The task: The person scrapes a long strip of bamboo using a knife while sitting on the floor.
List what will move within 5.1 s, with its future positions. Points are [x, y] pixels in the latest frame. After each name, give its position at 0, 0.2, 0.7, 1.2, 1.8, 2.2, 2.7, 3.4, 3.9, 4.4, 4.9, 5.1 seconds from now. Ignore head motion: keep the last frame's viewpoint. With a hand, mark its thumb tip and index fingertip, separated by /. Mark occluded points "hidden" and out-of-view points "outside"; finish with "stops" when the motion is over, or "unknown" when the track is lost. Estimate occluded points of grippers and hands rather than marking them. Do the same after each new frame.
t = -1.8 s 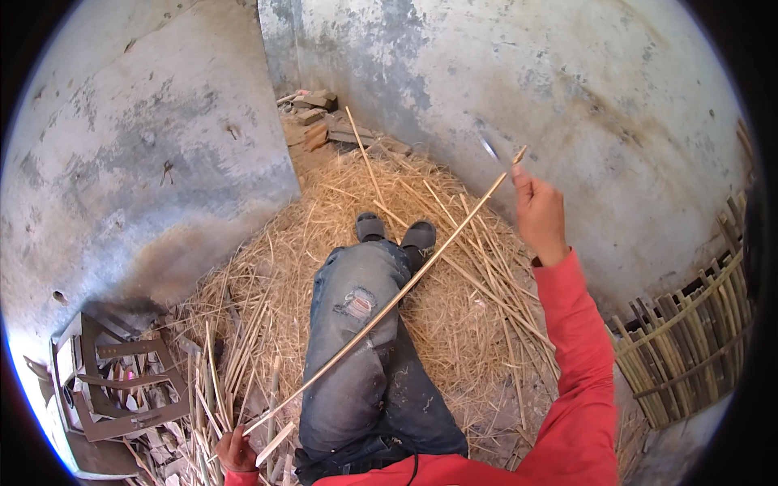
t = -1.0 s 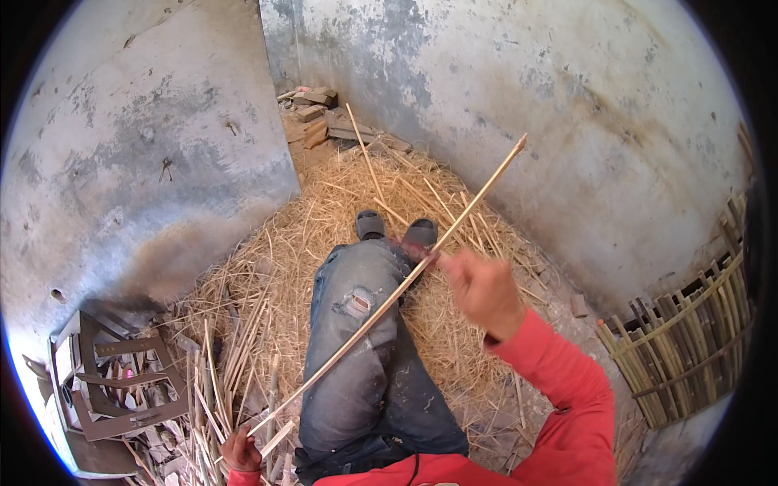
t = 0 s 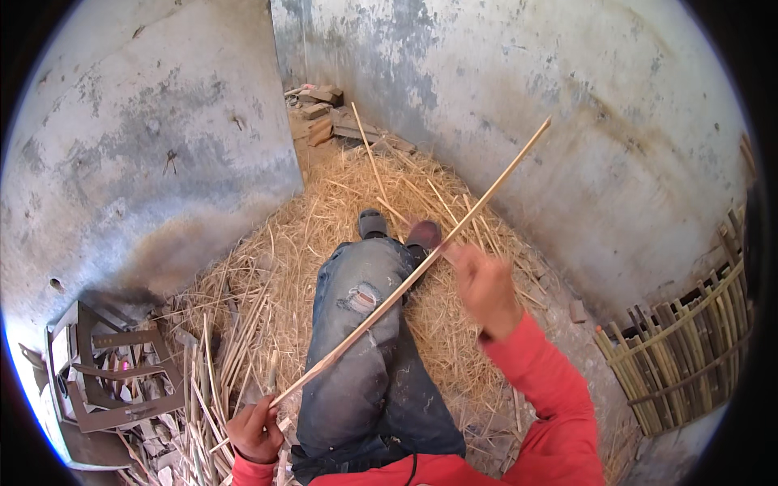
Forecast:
long bamboo strip: [400, 292] [406, 282] [407, 282] [407, 280] [388, 311] [389, 310] [390, 311] [389, 308] [397, 301] [405, 291] stops
knife with pink handle: [442, 250] [451, 225] [393, 304] [420, 262] [535, 173] [553, 177] [553, 178] [442, 259] [426, 269] [446, 244] [419, 276] [429, 266]
left hand: [270, 409]/[270, 397] [287, 393]/[287, 379] [304, 380]/[304, 368] [305, 381]/[305, 371] [231, 416]/[230, 418] [229, 415]/[229, 414] [228, 410]/[231, 409] [233, 415]/[233, 413] [256, 409]/[258, 406] [290, 398]/[293, 393] [302, 391]/[304, 386] [303, 395]/[302, 390]
right hand: [455, 250]/[459, 261] [464, 233]/[465, 250] [414, 297]/[422, 309] [423, 268]/[435, 287] [541, 177]/[541, 199] [559, 166]/[554, 187] [556, 174]/[553, 197] [464, 254]/[464, 264] [444, 271]/[444, 278] [461, 250]/[457, 266] [441, 278]/[443, 298] [428, 285]/[433, 303]

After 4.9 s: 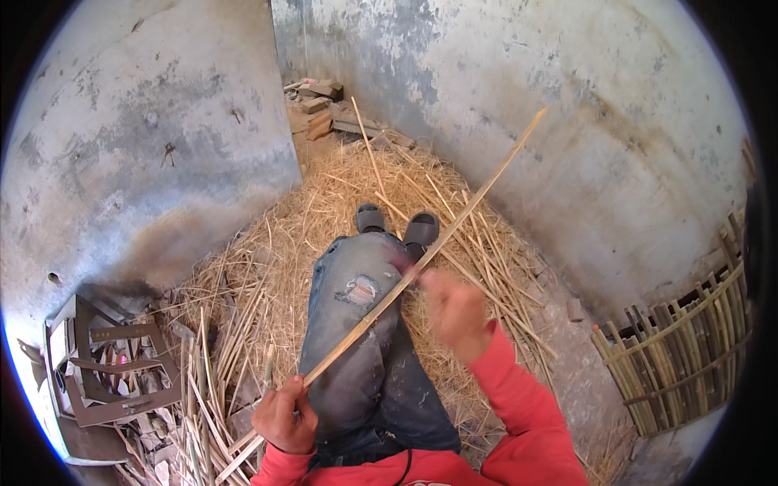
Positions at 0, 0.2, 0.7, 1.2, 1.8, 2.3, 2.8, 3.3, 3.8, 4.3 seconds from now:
long bamboo strip: [406, 281] [403, 281] [397, 278] [381, 297] [398, 286] [399, 283] [396, 279] [373, 307] [381, 306] [390, 304]
knife with pink handle: [413, 271] [423, 261] [480, 181] [518, 149] [376, 303] [362, 314] [394, 274] [519, 158] [465, 213] [396, 286]
left hand: [296, 386]/[298, 381] [297, 390]/[296, 385] [290, 392]/[286, 386] [250, 406]/[247, 404] [286, 395]/[283, 389] [297, 388]/[291, 380] [288, 389]/[287, 381] [242, 412]/[229, 420] [248, 412]/[234, 421] [288, 405]/[274, 412]
right hand: [435, 273]/[437, 293] [422, 280]/[427, 298] [492, 193]/[488, 209] [524, 155]/[520, 179] [391, 306]/[407, 320] [378, 316]/[395, 328] [405, 279]/[410, 290] [523, 160]/[524, 184] [484, 215]/[482, 236] [406, 296]/[418, 314]

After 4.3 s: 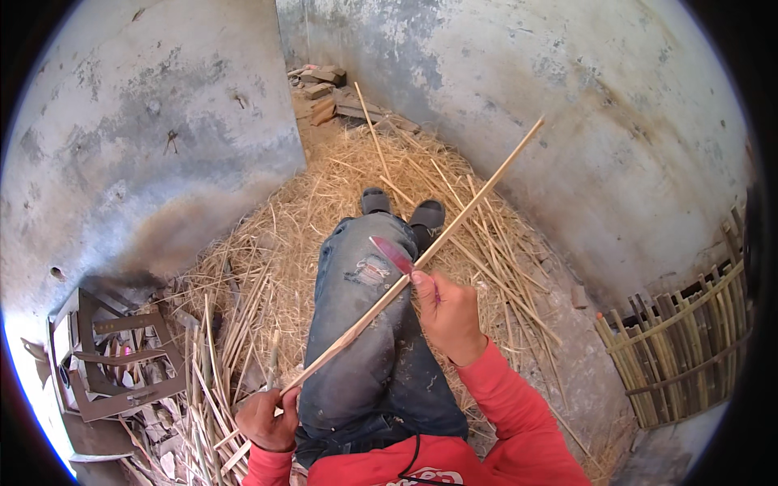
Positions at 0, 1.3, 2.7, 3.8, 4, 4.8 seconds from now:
long bamboo strip: [399, 286] [391, 301] [392, 304] [397, 294] [392, 293] [409, 286]
knife with pink handle: [406, 266] [534, 185] [559, 179] [549, 175] [528, 186] [532, 191]
left hand: [295, 389]/[280, 397] [247, 398]/[236, 403] [231, 395]/[234, 388] [232, 395]/[235, 387] [231, 398]/[234, 391] [256, 392]/[260, 384]
right hand: [416, 276]/[428, 295] [520, 182]/[524, 205] [566, 188]/[555, 205] [550, 186]/[540, 207] [541, 193]/[530, 217] [536, 201]/[526, 223]

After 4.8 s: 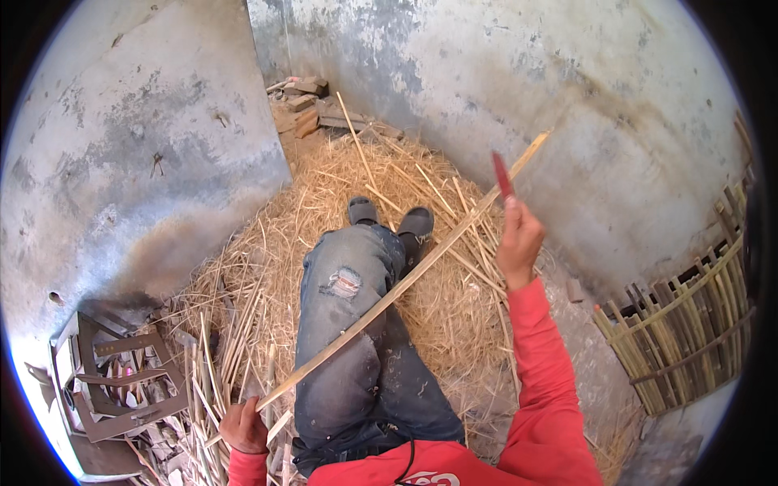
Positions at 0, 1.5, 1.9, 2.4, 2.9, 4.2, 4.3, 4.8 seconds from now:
long bamboo strip: [393, 295] [408, 272] [405, 263] [402, 262] [399, 265] [375, 299] stops
knife with pink handle: [507, 191] [408, 279] [428, 256] [406, 276] [376, 306] [407, 256] [502, 183] [499, 183]
left hand: [251, 408]/[253, 400] [312, 381]/[310, 356] [315, 378]/[306, 355] [316, 380]/[307, 356] [313, 381]/[307, 359] [244, 423]/[241, 418] [236, 424]/[233, 418] [233, 426]/[232, 417]
right hand: [512, 201]/[504, 223] [409, 292]/[424, 306] [432, 269]/[434, 285] [414, 283]/[424, 294] [376, 319]/[406, 321] [420, 259]/[441, 265] [502, 183]/[506, 204] [495, 188]/[501, 211]

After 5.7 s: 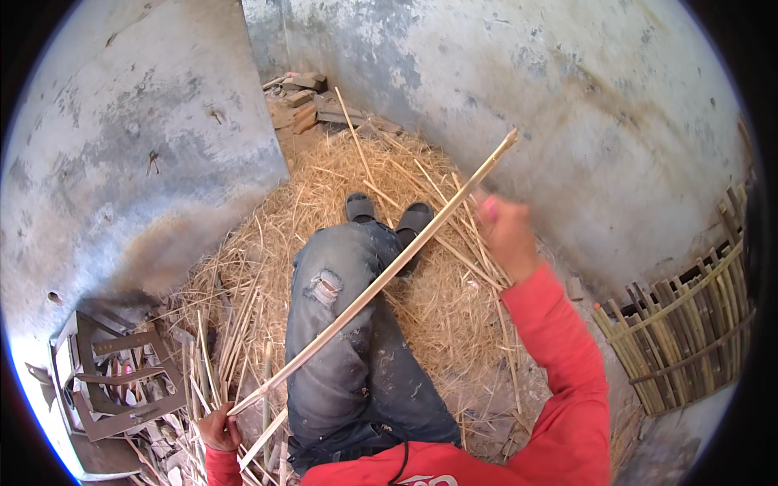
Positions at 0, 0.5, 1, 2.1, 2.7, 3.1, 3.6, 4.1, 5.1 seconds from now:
long bamboo strip: [372, 290] [374, 297] [378, 300] [379, 305] [378, 302] [379, 299] [372, 293] [376, 302] [392, 288]
knife with pink handle: [479, 196] [473, 200] [508, 189] [581, 132] [532, 168] [528, 152] [462, 189] [467, 194] [487, 183]
left hand: [230, 413]/[229, 406] [224, 411]/[223, 405] [222, 412]/[223, 405] [223, 419]/[222, 413] [223, 419]/[225, 414] [231, 417]/[231, 416] [232, 417]/[233, 415] [227, 414]/[229, 411] [247, 400]/[251, 394]
right hand: [480, 198]/[486, 218] [472, 209]/[489, 229] [502, 190]/[513, 211] [581, 138]/[569, 169] [507, 161]/[524, 178] [535, 165]/[532, 152] [470, 201]/[465, 175] [478, 208]/[475, 179] [498, 204]/[497, 177]

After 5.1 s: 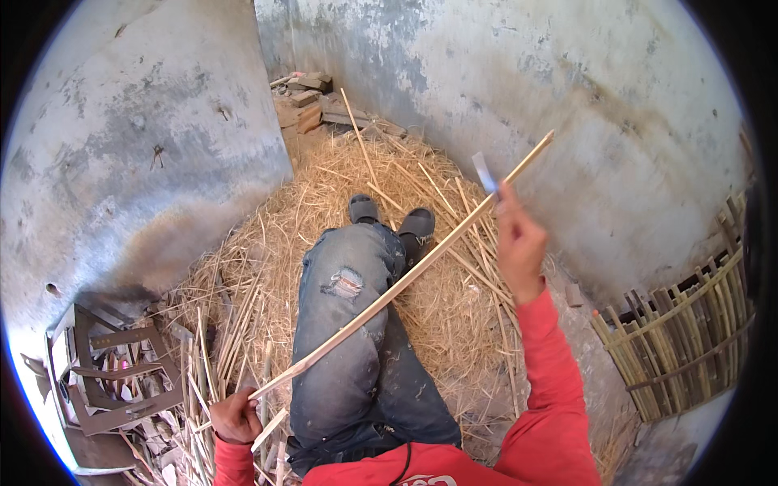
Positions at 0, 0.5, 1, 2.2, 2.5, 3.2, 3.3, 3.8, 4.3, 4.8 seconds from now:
long bamboo strip: [395, 290] [399, 282] [408, 274] [408, 269] [407, 264] [379, 297] [380, 298] [394, 284] [396, 273] [396, 269]
knife with pink handle: [492, 188] [446, 238] [479, 206] [388, 280] [447, 250] [497, 179] [456, 208] [457, 204] [388, 274] [403, 258]
left hand: [248, 399]/[253, 394] [259, 396]/[261, 387] [283, 385]/[284, 374] [307, 374]/[302, 374] [295, 385]/[284, 397] [238, 421]/[232, 436] [242, 416]/[236, 435] [268, 404]/[262, 425] [287, 393]/[277, 417] [304, 380]/[292, 408]
right hand: [503, 210]/[502, 183] [460, 246]/[458, 218] [474, 235]/[467, 224] [405, 303]/[404, 275] [451, 264]/[456, 235] [503, 190]/[507, 168] [467, 223]/[467, 198] [463, 223]/[466, 198] [408, 281]/[399, 261] [415, 277]/[408, 265]

